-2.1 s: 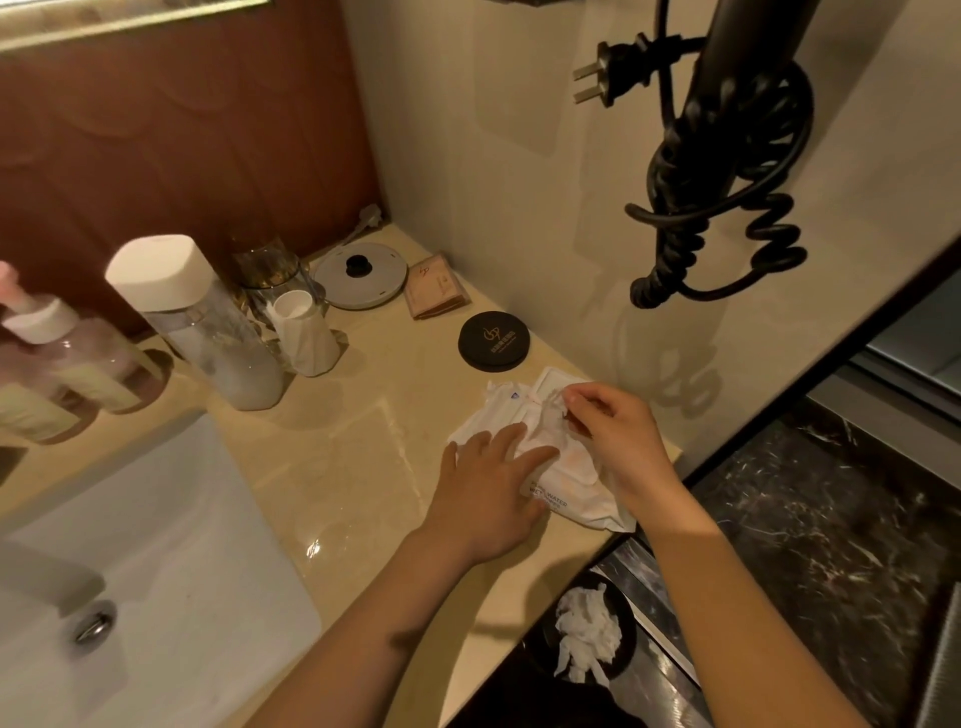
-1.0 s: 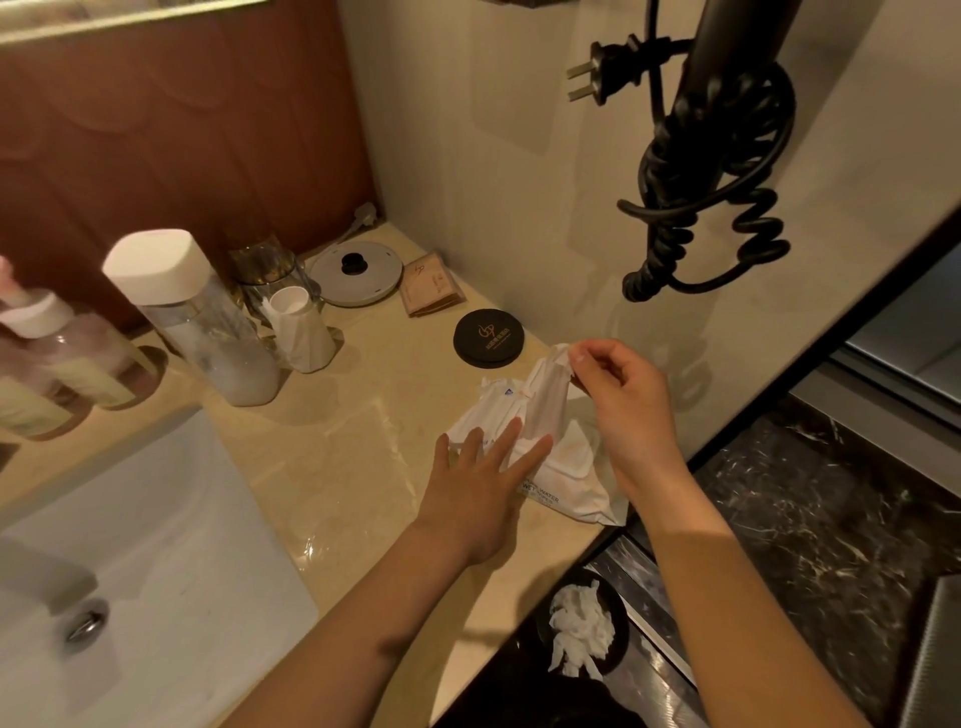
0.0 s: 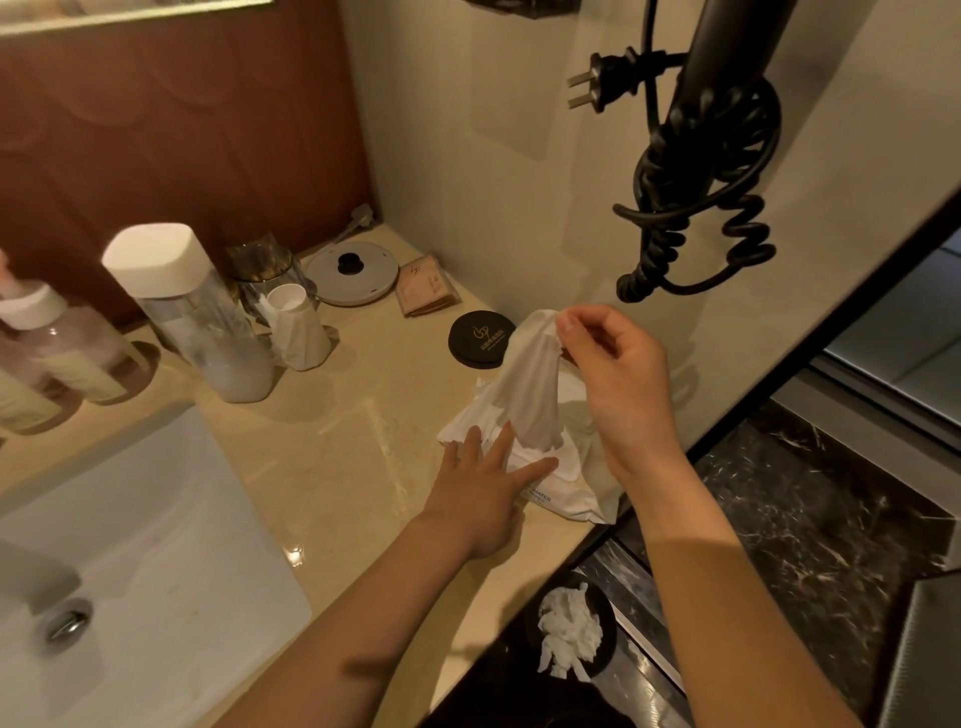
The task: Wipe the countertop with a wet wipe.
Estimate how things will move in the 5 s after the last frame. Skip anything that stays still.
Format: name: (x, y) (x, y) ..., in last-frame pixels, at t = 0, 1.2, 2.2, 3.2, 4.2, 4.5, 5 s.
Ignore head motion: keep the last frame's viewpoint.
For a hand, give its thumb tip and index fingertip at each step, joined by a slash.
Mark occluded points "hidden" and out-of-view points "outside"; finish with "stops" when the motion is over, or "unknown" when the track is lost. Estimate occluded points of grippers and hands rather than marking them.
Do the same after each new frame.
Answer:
white wet wipe: (530, 375) (346, 451) (250, 522) (234, 578) (333, 588) (344, 408) (356, 526)
white pack of wet wipes: (536, 452) (517, 445) stops
left hand: (520, 496)/(555, 448) (290, 427)/(266, 419) (209, 551)/(59, 491) (198, 534)/(151, 497) (277, 564)/(265, 533) (244, 563)/(243, 532) (250, 563)/(257, 530)
right hand: (562, 319)/(550, 316) (347, 340)/(366, 337) (323, 499)/(283, 410) (295, 499)/(300, 511) (320, 564)/(318, 538) (351, 407)/(332, 390) (335, 585)/(350, 536)

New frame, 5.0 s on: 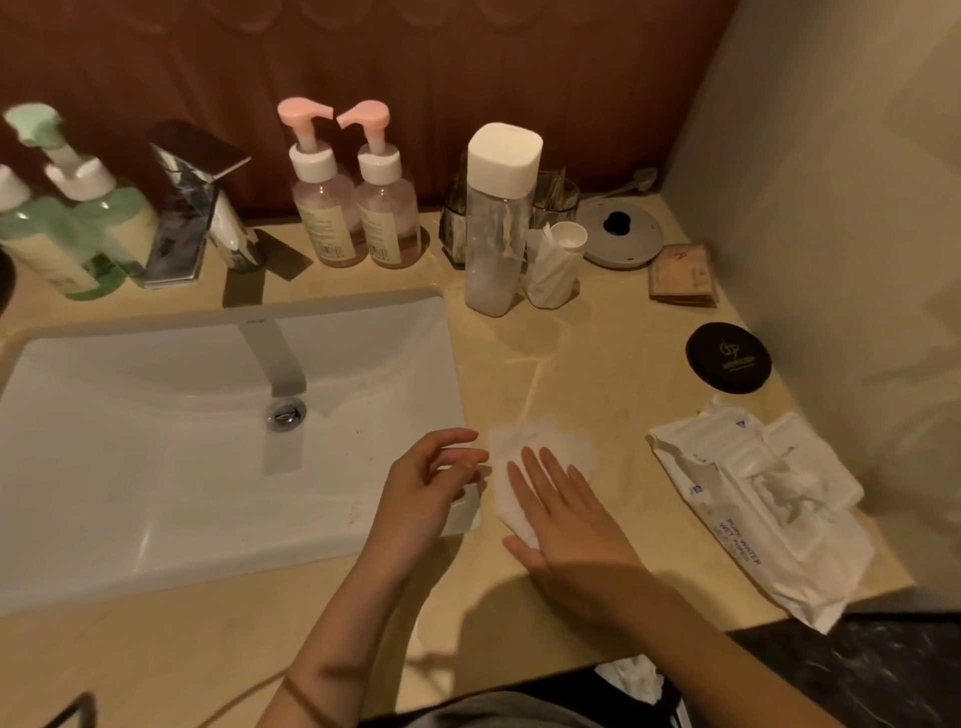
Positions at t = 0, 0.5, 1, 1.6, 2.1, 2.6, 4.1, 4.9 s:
white wet wipe: (538, 471) (557, 365) (535, 426) (500, 340) (550, 402) (629, 312) (558, 484) (546, 522)
left hand: (467, 456)/(482, 432) (461, 452)/(475, 432) (455, 447)/(468, 428) (440, 455)/(456, 432) (474, 455)/(488, 438) (456, 453)/(472, 435) (477, 484)/(497, 466) (451, 499)/(470, 482)
right hand: (509, 511)/(523, 475) (515, 395)/(533, 351) (543, 464)/(527, 439) (479, 377)/(462, 344) (546, 434)/(525, 397) (615, 342)/(605, 310) (567, 510)/(551, 490) (557, 543)/(550, 537)

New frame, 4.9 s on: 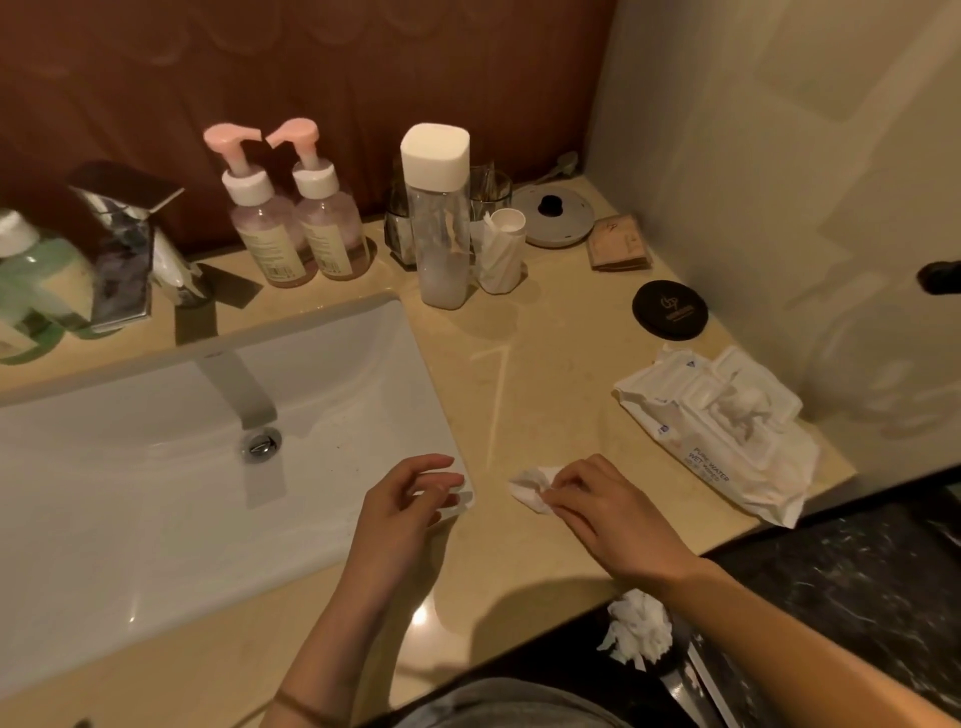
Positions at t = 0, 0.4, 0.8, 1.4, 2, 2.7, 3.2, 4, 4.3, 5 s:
white wet wipe: (536, 486) (538, 386) (505, 483) hidden hidden (571, 471) (513, 438) (641, 449) (461, 507) (500, 475)
white pack of wet wipes: (725, 428) (725, 428) (725, 428) (734, 424) (709, 389) stops
left hand: (444, 479)/(459, 460) (419, 495)/(433, 473) (509, 435)/(525, 415) (722, 387)/(721, 393) (633, 336)/(637, 324) (466, 398)/(474, 380) (404, 447)/(416, 426) (403, 498)/(412, 477) (344, 549)/(358, 533) outside
right hand: (550, 502)/(542, 501) (548, 401)/(547, 399) (535, 520)/(510, 499) (660, 460)/(644, 463) (620, 391)/(601, 385) (596, 478)/(590, 465) (529, 462)/(520, 447) (644, 460)/(645, 453) (469, 551)/(460, 524) (504, 486)/(499, 483)

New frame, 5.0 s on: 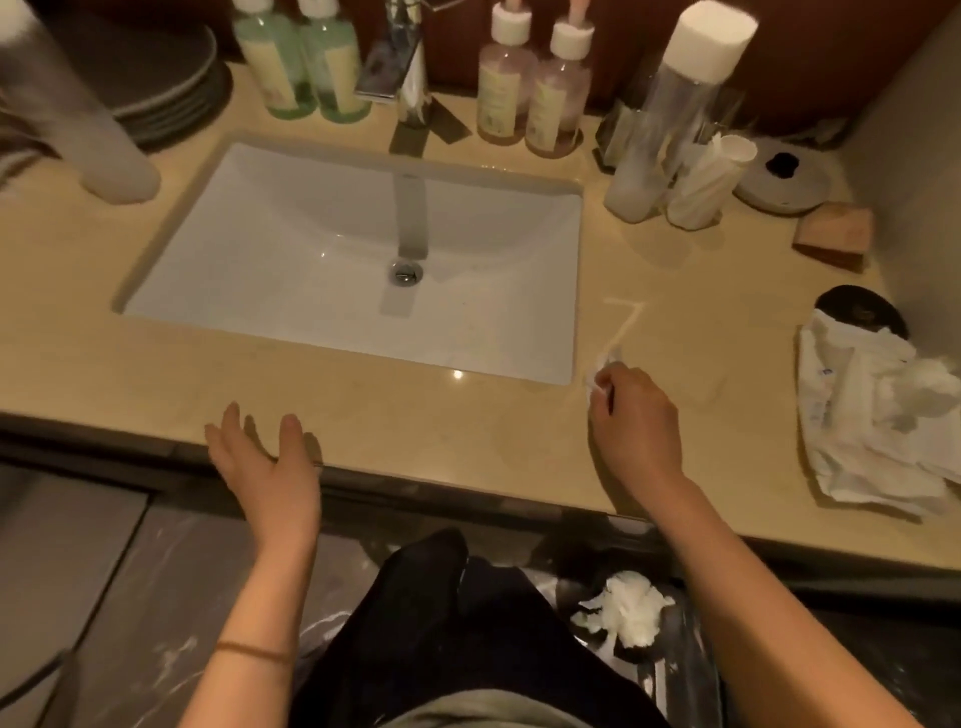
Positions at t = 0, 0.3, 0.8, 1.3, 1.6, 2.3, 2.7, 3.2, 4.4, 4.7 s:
white wet wipe: (604, 374) (453, 428) (567, 376) (380, 438) (501, 392) (285, 432) (433, 359) (196, 416) (276, 402) (297, 334)
left hand: (286, 415)/(234, 398) (275, 443)/(220, 446) (183, 425)/(140, 450) (168, 443)/(133, 456) (159, 474)/(138, 474) (123, 452)/(89, 459) (104, 432)/(74, 440) (18, 442)/outside (34, 455)/(26, 453) (12, 435)/(43, 420)
right hand: (603, 383)/(597, 382) (457, 457)/(451, 449) (566, 392)/(565, 382) (382, 458)/(376, 441) (493, 413)/(495, 399) (298, 462)/(287, 448) (433, 384)/(430, 370) (218, 454)/(200, 432) (290, 419)/(286, 421) (310, 358)/(308, 350)

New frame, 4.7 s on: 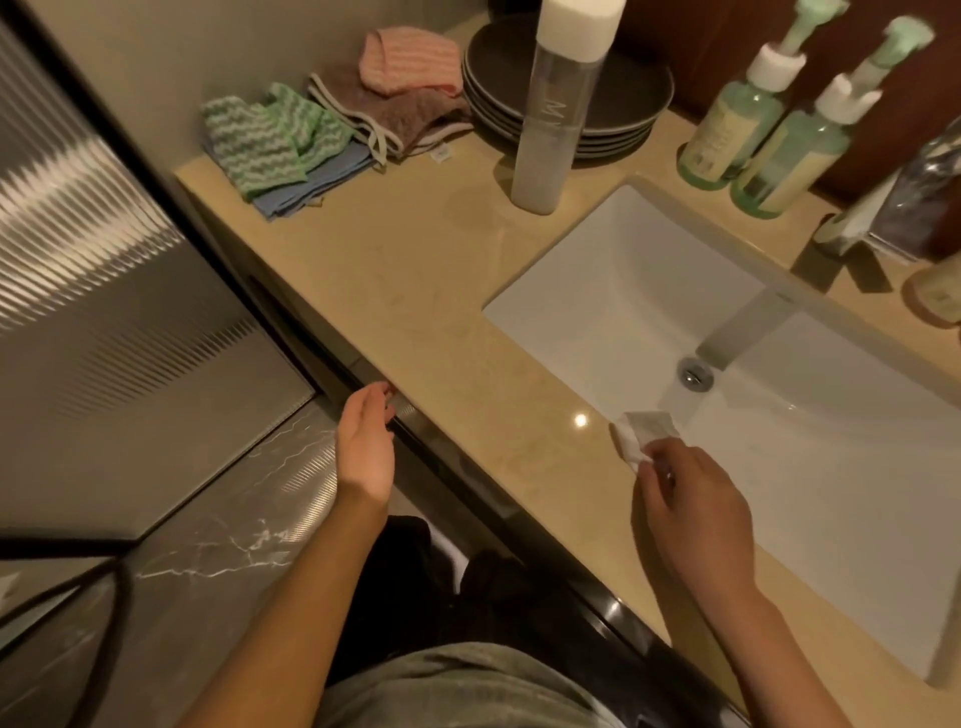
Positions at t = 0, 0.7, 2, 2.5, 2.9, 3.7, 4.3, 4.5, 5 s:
white wet wipe: (643, 437) (422, 342) (411, 215) (425, 317) (488, 315) (416, 355) (388, 301) (370, 380) (434, 312)
left hand: (372, 391)/(386, 380) (304, 291)/(317, 280) (283, 264)/(295, 251) (277, 274)/(291, 262) (274, 280)/(287, 268) (276, 290)/(292, 278) (252, 305)/(270, 291) (257, 305)/(271, 287) (277, 306)/(294, 293)
right hand: (646, 469)/(645, 459) (433, 334)/(425, 339) (448, 230)/(420, 197) (435, 330)/(402, 302) (485, 319)/(476, 293) (422, 370)/(399, 353) (393, 298)/(391, 295) (369, 375)/(371, 373) (443, 311)/(433, 298)

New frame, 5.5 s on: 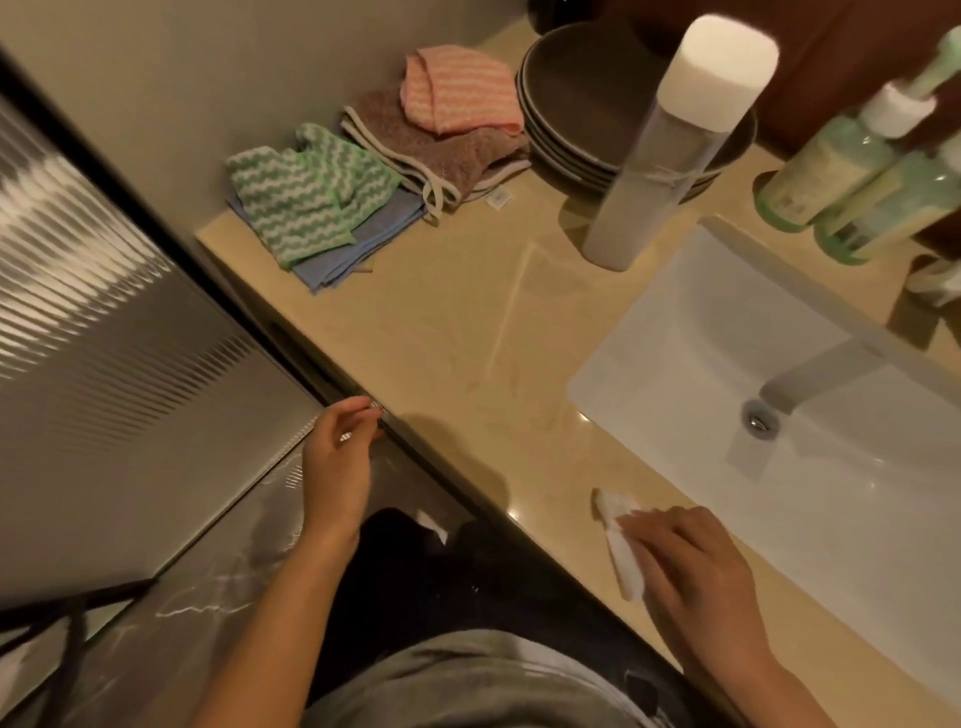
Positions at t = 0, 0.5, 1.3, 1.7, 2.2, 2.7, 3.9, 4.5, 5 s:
white wet wipe: (620, 540) (439, 392) (491, 330) (328, 306) (457, 270) (394, 270) (419, 324) (504, 286) (538, 362)
left hand: (376, 412)/(381, 398) (295, 341)/(284, 315) (292, 305)/(263, 277) (294, 299)/(294, 278) (299, 299)/(280, 277) (291, 303)/(277, 274) (306, 306)/(273, 280) (304, 271)/(257, 219) (389, 279)/(395, 237)
right hand: (633, 537)/(619, 518) (445, 392)/(445, 384) (497, 317)/(499, 319) (334, 347)/(326, 317) (466, 297)/(460, 284) (381, 306)/(374, 276) (425, 365)/(420, 344) (504, 307)/(506, 304) (531, 388)/(535, 374)

